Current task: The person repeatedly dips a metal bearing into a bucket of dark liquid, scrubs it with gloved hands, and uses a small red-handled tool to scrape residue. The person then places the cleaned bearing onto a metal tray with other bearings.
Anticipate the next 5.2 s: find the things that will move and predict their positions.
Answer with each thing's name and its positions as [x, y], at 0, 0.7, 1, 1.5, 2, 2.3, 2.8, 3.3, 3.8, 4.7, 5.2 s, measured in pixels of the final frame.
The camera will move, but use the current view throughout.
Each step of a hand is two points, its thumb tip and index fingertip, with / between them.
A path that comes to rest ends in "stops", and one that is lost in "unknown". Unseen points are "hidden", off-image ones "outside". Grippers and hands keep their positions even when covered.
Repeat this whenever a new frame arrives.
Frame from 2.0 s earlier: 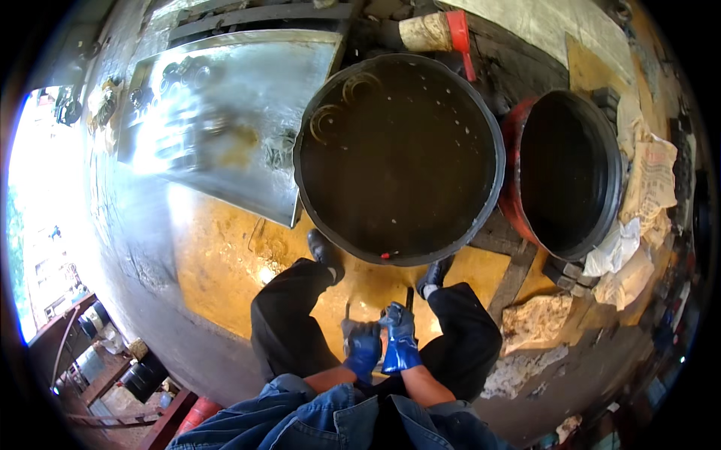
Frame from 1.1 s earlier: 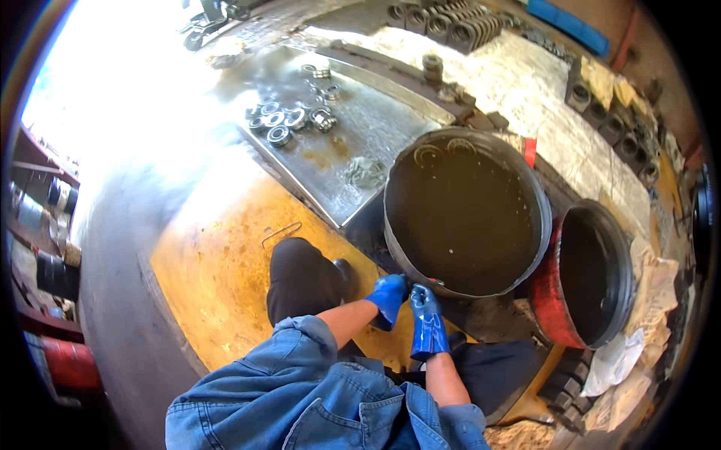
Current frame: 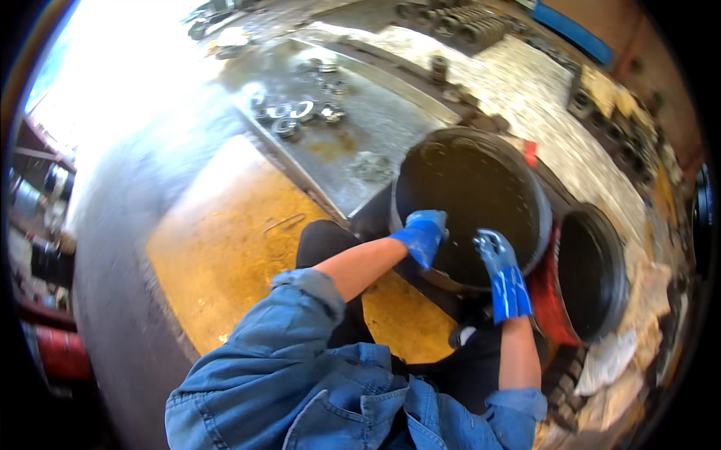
left hand: [444, 233]/[440, 221] [415, 201]/[405, 181] [422, 212]/[416, 198] [418, 240]/[430, 231] [433, 232]/[432, 214] [420, 224]/[420, 211] [414, 217]/[417, 209] [421, 229]/[425, 220] [426, 238]/[424, 231] [442, 242]/[448, 233] [427, 237]/[428, 233]
right hand: [479, 240]/[478, 233] [481, 232]/[483, 235] [481, 230]/[482, 233] [488, 229]/[488, 231] [503, 230]/[503, 230] [495, 226]/[496, 228] [493, 230]/[493, 231] [490, 230]/[491, 232] [489, 227]/[490, 228] [497, 220]/[495, 219] [510, 229]/[507, 228]

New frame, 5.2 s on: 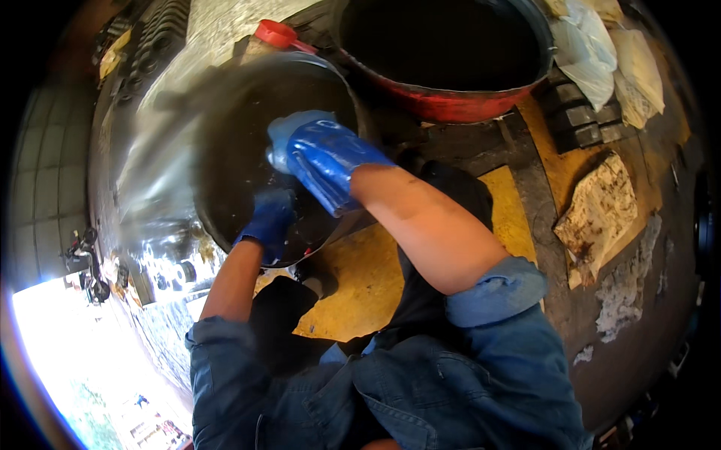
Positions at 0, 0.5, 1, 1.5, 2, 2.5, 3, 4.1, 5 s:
steel roller bearing: hidden hidden hidden hidden [274, 196] [255, 200] [258, 187] [255, 190] [256, 193]
left hand: [291, 210]/[290, 203] [270, 205]/[272, 199] [267, 210]/[267, 203] [276, 205]/[276, 196] [281, 195]/[277, 195] [250, 198]/[255, 199] [262, 177]/[259, 178] [262, 187]/[263, 188] [269, 193]/[263, 188]
right hand: [275, 154]/[285, 144] [286, 179]/[286, 171] [298, 178]/[300, 172] [298, 165]/[298, 157] [286, 149]/[289, 143] [271, 156]/[283, 144] [285, 145]/[297, 135] [277, 152]/[290, 140] [281, 149]/[293, 138]

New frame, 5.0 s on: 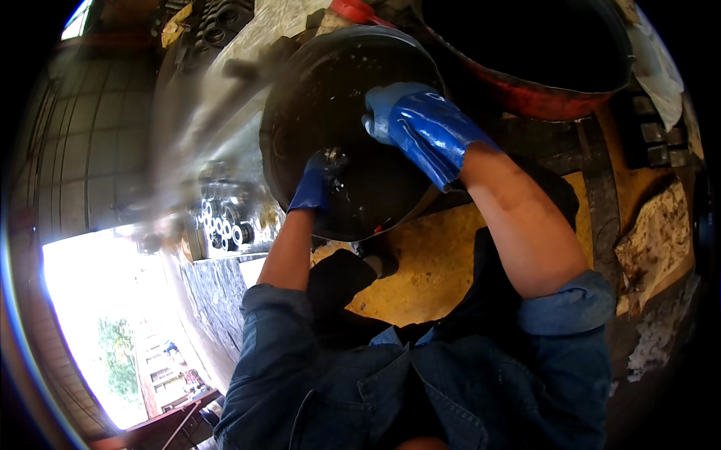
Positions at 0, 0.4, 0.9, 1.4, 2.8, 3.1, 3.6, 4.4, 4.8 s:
left hand: [347, 163]/[341, 158] [328, 163]/[330, 149] [335, 161]/[340, 152] [333, 164]/[334, 152] [337, 149]/[342, 147] [330, 157]/[333, 148] [326, 156]/[324, 147] [346, 175]/[333, 156] [352, 182]/[352, 169]

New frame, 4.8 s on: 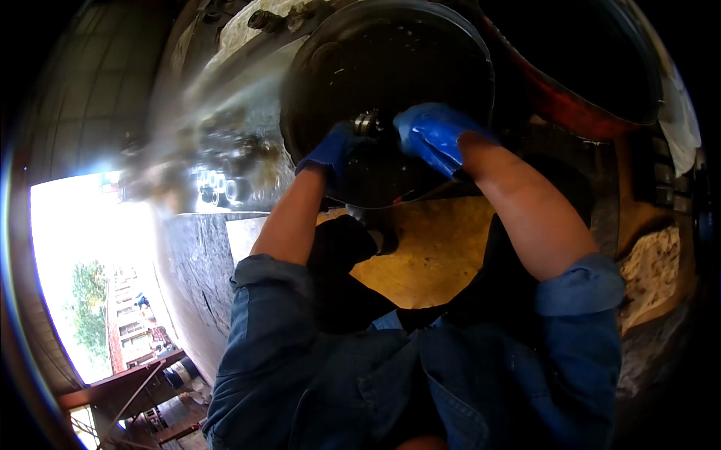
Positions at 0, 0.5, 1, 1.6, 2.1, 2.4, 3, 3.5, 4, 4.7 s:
steel roller bearing: [367, 125] [373, 139] [388, 137] [385, 137] [373, 145] [372, 138] [369, 143] [388, 134] [372, 142] [379, 137]
brush with red-tipped black handle: [402, 197] hidden hidden [426, 187] [413, 134] [428, 121] [414, 143] [415, 138] hidden hidden
left hand: [370, 150]/[372, 137] [374, 157]/[375, 144] [388, 153]/[388, 151] [378, 152]/[381, 151] [366, 158]/[371, 155] [379, 147]/[383, 140] [371, 138]/[377, 143] [386, 144]/[390, 128] [381, 158]/[380, 156] [388, 153]/[389, 152]
right hand: [406, 145]/[409, 137] [391, 180]/[391, 186] [396, 179]/[395, 186] [438, 191]/[417, 198] [424, 134]/[399, 127] [437, 122]/[415, 105] [429, 140]/[412, 135] [418, 147]/[414, 136] [392, 188]/[390, 173] [400, 167]/[397, 167]

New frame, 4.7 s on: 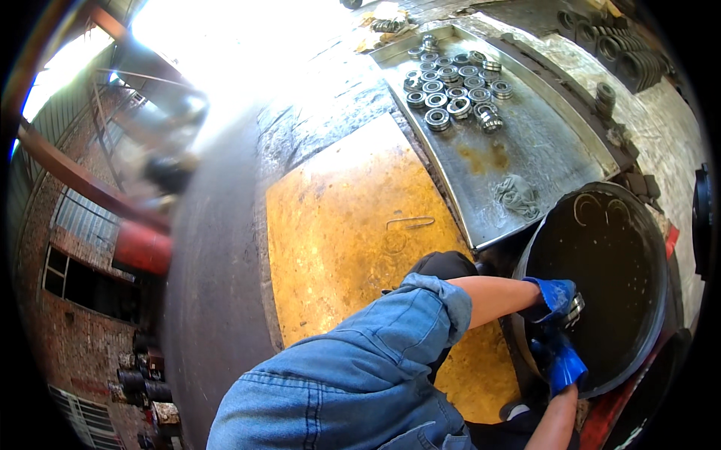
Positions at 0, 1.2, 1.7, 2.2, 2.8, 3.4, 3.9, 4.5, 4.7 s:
left hand: [561, 321]/[561, 320] [565, 320]/[565, 317] [562, 318]/[562, 319] [554, 311]/[553, 308] [559, 306]/[555, 310] [564, 313]/[562, 311] [565, 316]/[562, 317] [566, 318]/[568, 317] [566, 324]/[567, 313]
right hand: [550, 334]/[546, 326] [553, 337]/[553, 334] [541, 341]/[542, 329] [541, 333]/[537, 323] [547, 336]/[545, 326] [541, 345]/[544, 337] [546, 349]/[551, 340] [599, 347]/[609, 338] [598, 337]/[603, 335]

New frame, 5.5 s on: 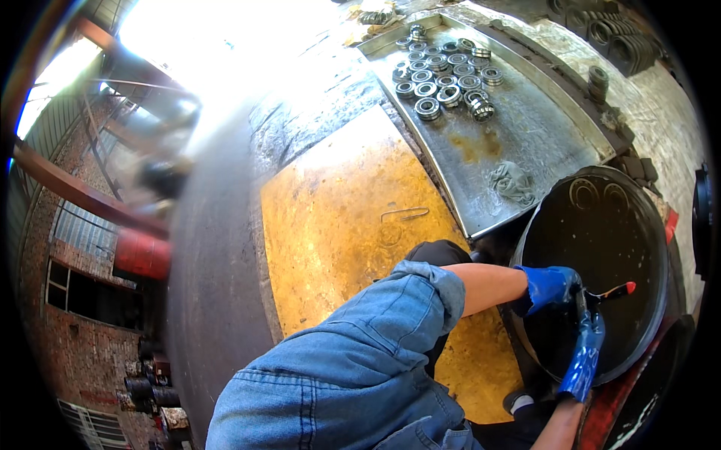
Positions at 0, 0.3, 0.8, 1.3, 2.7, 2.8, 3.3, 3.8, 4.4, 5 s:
steel roller bearing: [572, 295] [574, 296] [572, 305] [574, 303] [571, 297] [561, 291] [559, 293] stops
brush with red-tipped black handle: [598, 298] [594, 306] [595, 322] [597, 319] [598, 306] [594, 298] [592, 299] [592, 298] [586, 298] [586, 302]
left hand: [564, 303]/[574, 295] [562, 303]/[573, 297] [562, 309]/[574, 302] [562, 310]/[575, 302] [560, 300]/[567, 297] [555, 294]/[562, 294] [546, 301]/[559, 296] [544, 305]/[557, 303] [538, 297]/[545, 295] [537, 293]/[548, 295]
right hand: [584, 315]/[590, 310] [582, 311]/[587, 303] [588, 314]/[591, 307] [597, 314]/[599, 307] [602, 303]/[602, 295] [591, 295]/[592, 288] [598, 293]/[596, 293] [599, 289]/[596, 293] [587, 292]/[587, 295] [585, 298]/[586, 295]

